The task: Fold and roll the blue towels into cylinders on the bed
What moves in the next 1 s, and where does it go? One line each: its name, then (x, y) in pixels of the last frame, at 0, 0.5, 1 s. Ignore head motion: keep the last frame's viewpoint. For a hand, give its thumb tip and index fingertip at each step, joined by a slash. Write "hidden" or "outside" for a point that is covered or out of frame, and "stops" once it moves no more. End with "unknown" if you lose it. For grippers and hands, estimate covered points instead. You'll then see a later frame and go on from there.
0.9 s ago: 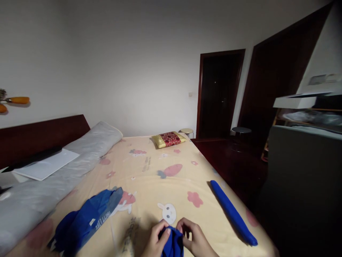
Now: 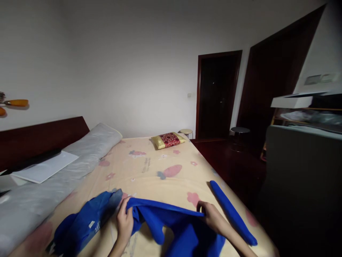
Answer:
blue towel: (176, 223) (162, 211) (167, 213)
left hand: (129, 204)/(130, 198) (109, 200)/(111, 196) (108, 208)/(110, 205)
right hand: (200, 217)/(198, 214) (218, 191)/(215, 188) (220, 197)/(218, 196)

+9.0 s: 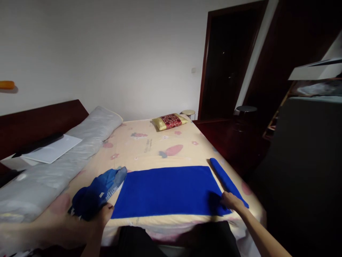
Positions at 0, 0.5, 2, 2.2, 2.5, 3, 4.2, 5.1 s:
blue towel: (168, 191) (167, 183) stops
left hand: (111, 207)/(113, 212) (128, 197)/(128, 192) (127, 175)/(126, 176) (128, 172)/(128, 172) (154, 176)/(153, 169) (129, 179)/(126, 172) (121, 199)/(123, 190) (134, 178)/(132, 169)

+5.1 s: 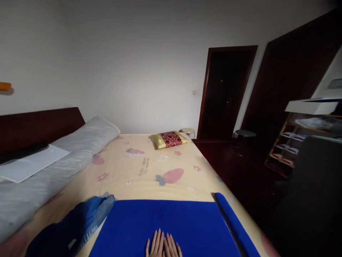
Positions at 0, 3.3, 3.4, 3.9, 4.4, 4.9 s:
left hand: (121, 215)/(120, 200) (109, 215)/(112, 199) (110, 216)/(113, 198) (114, 215)/(110, 202) (146, 217)/(147, 207) (119, 207)/(114, 201)

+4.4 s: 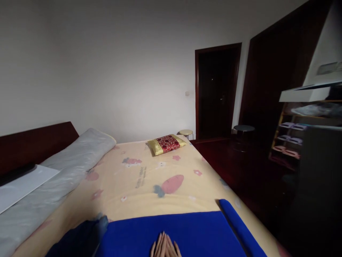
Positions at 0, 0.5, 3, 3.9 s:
blue towel: (167, 230) (167, 230) outside outside
left hand: (144, 239)/(145, 226) (114, 228)/(109, 221) unknown
right hand: (166, 252)/(160, 235) (208, 223)/(214, 213) (220, 240)/(216, 245) outside

